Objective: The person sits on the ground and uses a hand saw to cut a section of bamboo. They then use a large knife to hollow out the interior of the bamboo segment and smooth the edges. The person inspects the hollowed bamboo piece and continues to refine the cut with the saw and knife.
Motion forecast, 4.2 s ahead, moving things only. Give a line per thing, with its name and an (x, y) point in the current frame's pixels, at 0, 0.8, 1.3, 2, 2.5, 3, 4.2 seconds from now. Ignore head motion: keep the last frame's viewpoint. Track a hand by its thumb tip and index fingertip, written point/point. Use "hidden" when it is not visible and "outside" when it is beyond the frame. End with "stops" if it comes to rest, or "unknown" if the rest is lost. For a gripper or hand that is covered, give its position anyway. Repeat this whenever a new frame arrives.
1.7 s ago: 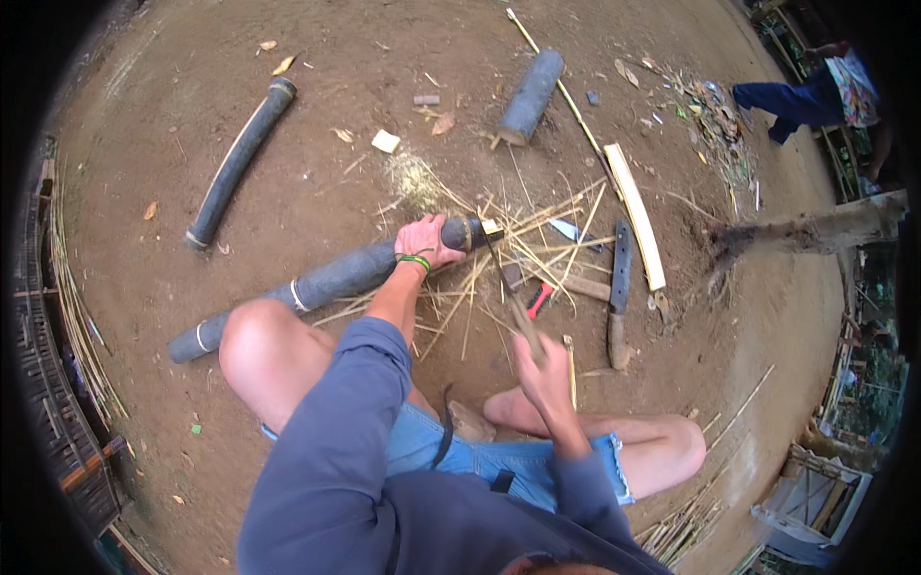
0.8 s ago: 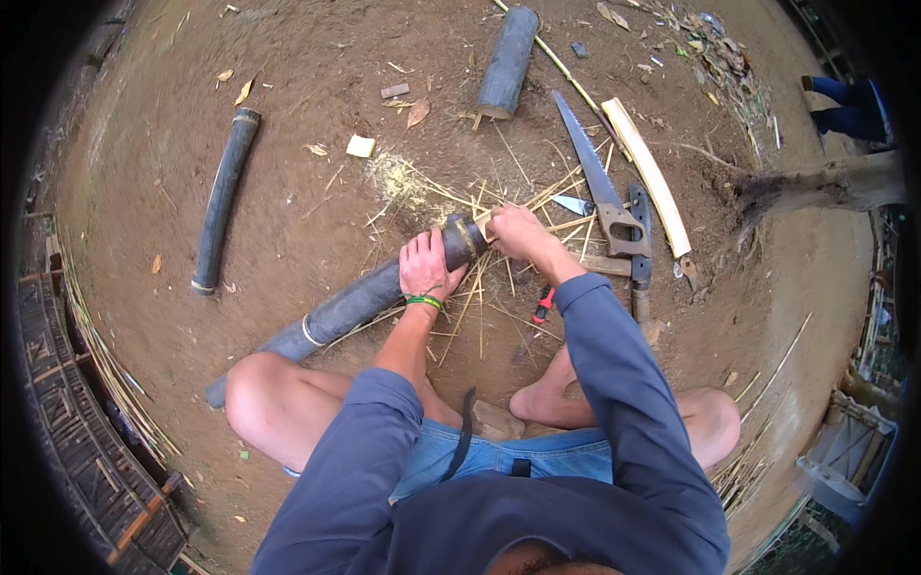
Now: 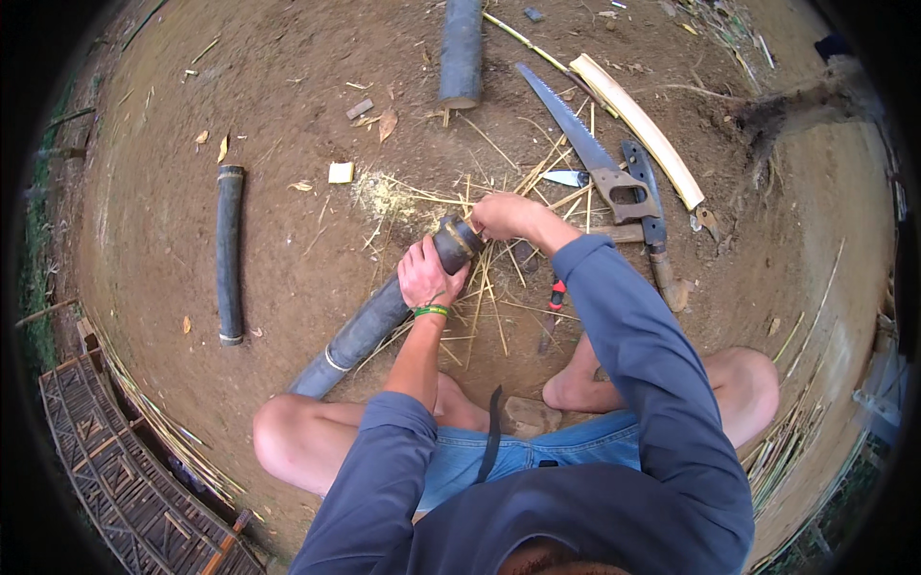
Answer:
left hand: (462, 263)/(430, 236) (461, 257)/(425, 229) (460, 254)/(421, 225) (474, 284)/(443, 257) (467, 275)/(433, 240) (462, 261)/(430, 230) (465, 261)/(432, 228)
right hand: (488, 233)/(484, 229) (570, 221)/(572, 224) (586, 237)/(588, 228) (600, 182)/(599, 173) (601, 176)/(601, 160) (582, 191)/(585, 181) (584, 200)/(588, 182)

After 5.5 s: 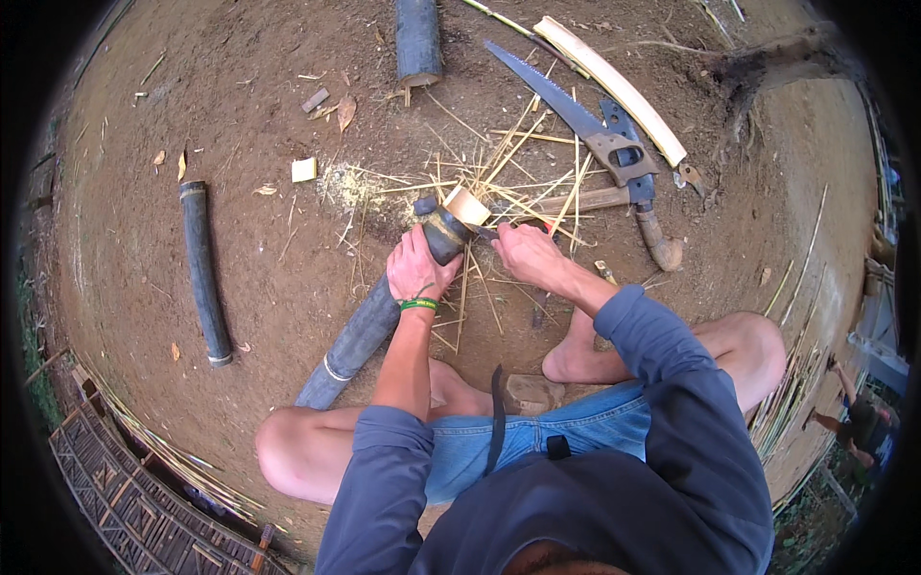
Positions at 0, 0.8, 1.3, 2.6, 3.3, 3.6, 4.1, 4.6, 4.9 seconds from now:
long dark bamboo pole with notched end: (370, 323) (357, 326) (352, 318) (355, 316) (352, 320) (353, 316) (352, 319) stops
small pointed knife: (488, 234) (496, 214) (497, 212) (476, 216) (486, 201) (479, 218) (476, 221) (554, 168) (467, 212)
left hand: (457, 257)/(421, 226) (449, 252)/(413, 217) (444, 243)/(402, 210) (448, 240)/(410, 217) (449, 240)/(412, 218) (451, 238)/(413, 215) stops
right hand: (496, 243)/(508, 241) (502, 232)/(506, 230) (498, 218)/(505, 225) (479, 218)/(487, 228) (492, 205)/(501, 216) (477, 221)/(483, 230) (485, 231)/(495, 223) (550, 179)/(567, 181) (481, 219)/(503, 219)

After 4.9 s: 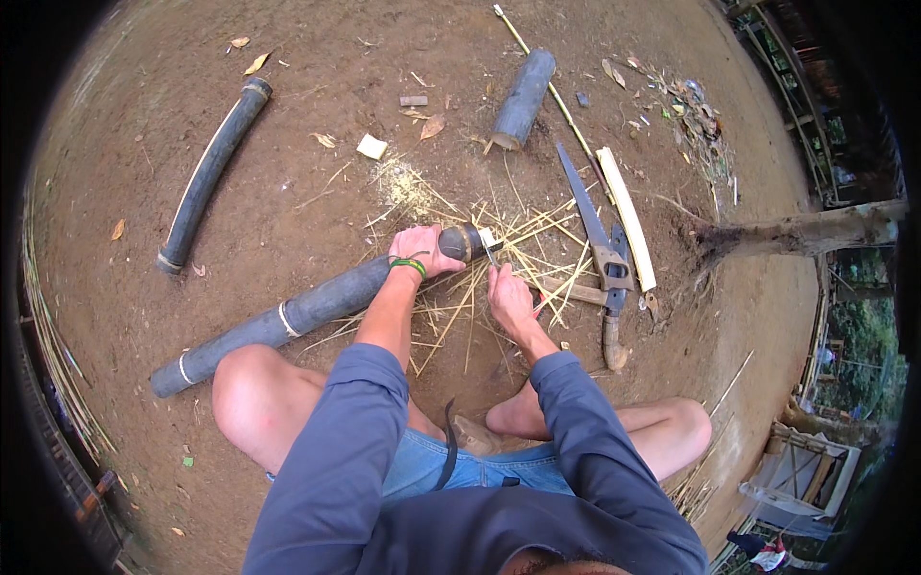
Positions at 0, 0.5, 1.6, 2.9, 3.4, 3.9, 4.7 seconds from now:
long dark bamboo pole with notched end: (328, 302) (329, 303) (347, 317) (350, 319) (345, 320) (348, 319) (345, 313)
small pointed knife: (491, 257) (543, 261) (512, 275) (513, 275) (508, 273) stops
left hand: (463, 267)/(436, 240) (463, 267)/(437, 235) (453, 295)/(439, 258) (455, 297)/(441, 259) (451, 298)/(438, 260) (454, 298)/(439, 260) (450, 290)/(433, 256)
right hand: (492, 270)/(505, 279) (543, 267)/(552, 277) (516, 278)/(517, 287) (515, 276)/(515, 291) (512, 278)/(511, 292) (511, 275)/(515, 284) (506, 274)/(509, 284)

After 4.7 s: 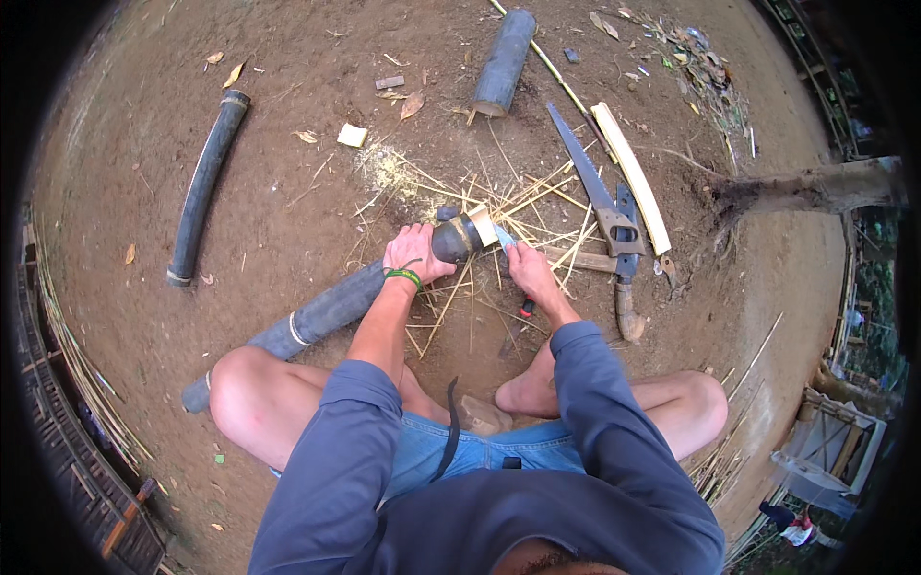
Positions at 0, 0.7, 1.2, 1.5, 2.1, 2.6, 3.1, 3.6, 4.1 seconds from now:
long dark bamboo pole with notched end: (345, 300) (334, 294) stops
small pointed knife: (505, 240) (499, 235) (505, 228) (504, 228) (485, 237) (492, 231) (512, 221) (493, 234) (507, 224)
left hand: (450, 267)/(429, 234) (449, 254)/(426, 217) (451, 248)/(424, 215) (454, 246)/(425, 214) (452, 242)/(423, 215) stops
right hand: (509, 245)/(514, 255) (503, 245)/(508, 246) (506, 235)/(511, 245) (505, 236)/(509, 248) (485, 245)/(484, 259) (491, 239)/(494, 250) (506, 233)/(502, 247) (491, 240)/(492, 249) (507, 233)/(510, 238)

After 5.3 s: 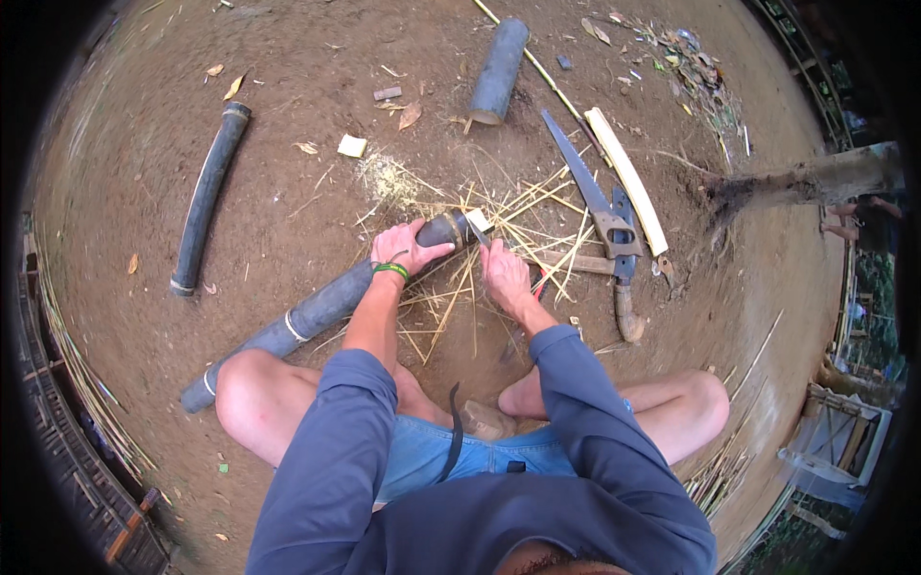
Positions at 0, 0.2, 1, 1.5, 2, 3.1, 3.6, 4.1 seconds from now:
long dark bamboo pole with notched end: (334, 300) (336, 298) (330, 298) (334, 300) (338, 301) (339, 299) (354, 318) (350, 310)
small pointed knife: (481, 236) (553, 223) (573, 218) (502, 231) (485, 243) (516, 221) (516, 233) (503, 226)
left hand: (453, 248)/(421, 225) (450, 247)/(421, 223) (453, 242)/(423, 220) (453, 248)/(421, 224) (456, 251)/(422, 226) (453, 249)/(416, 226) (456, 283)/(430, 247) (457, 278)/(435, 233)
right hand: (482, 247)/(495, 254) (536, 234)/(547, 243) (570, 225)/(581, 230) (504, 234)/(511, 240) (487, 249)/(490, 256) (511, 231)/(508, 237) (518, 244)/(519, 242) (510, 232)/(512, 234)

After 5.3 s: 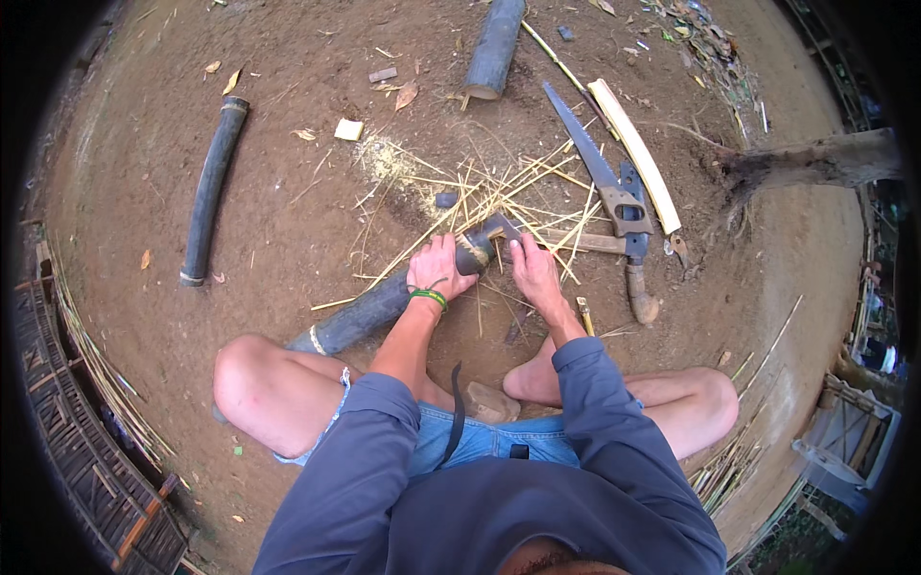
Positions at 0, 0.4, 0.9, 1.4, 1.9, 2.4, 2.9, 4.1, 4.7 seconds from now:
long dark bamboo pole with notched end: (374, 308) (372, 308) (370, 309) (365, 305) (360, 288) (339, 271) (329, 284) (337, 278) (337, 280)
hand saw with wooden handle: (600, 168) (600, 168) (600, 168) (600, 168) (600, 168) (597, 167) (557, 155) (504, 260) (498, 259)
small pointed knife: (512, 233) (517, 223) (517, 226) (575, 198) (514, 226) hidden hidden hidden hidden
left hand: (471, 278)/(449, 241) (473, 277)/(450, 240) (472, 276)/(450, 242) (470, 272)/(447, 235) (461, 258)/(436, 208) (438, 239)/(420, 199) (436, 236)/(418, 193) (438, 240)/(418, 205) (436, 240)/(416, 202)
right hand: (514, 241)/(520, 248) (523, 232)/(524, 245) (520, 227)/(520, 245) (573, 209)/(570, 222) (624, 280)/(645, 273) (601, 229)/(611, 207) (596, 218)/(606, 194) (525, 286)/(527, 301) (505, 276)/(503, 285)

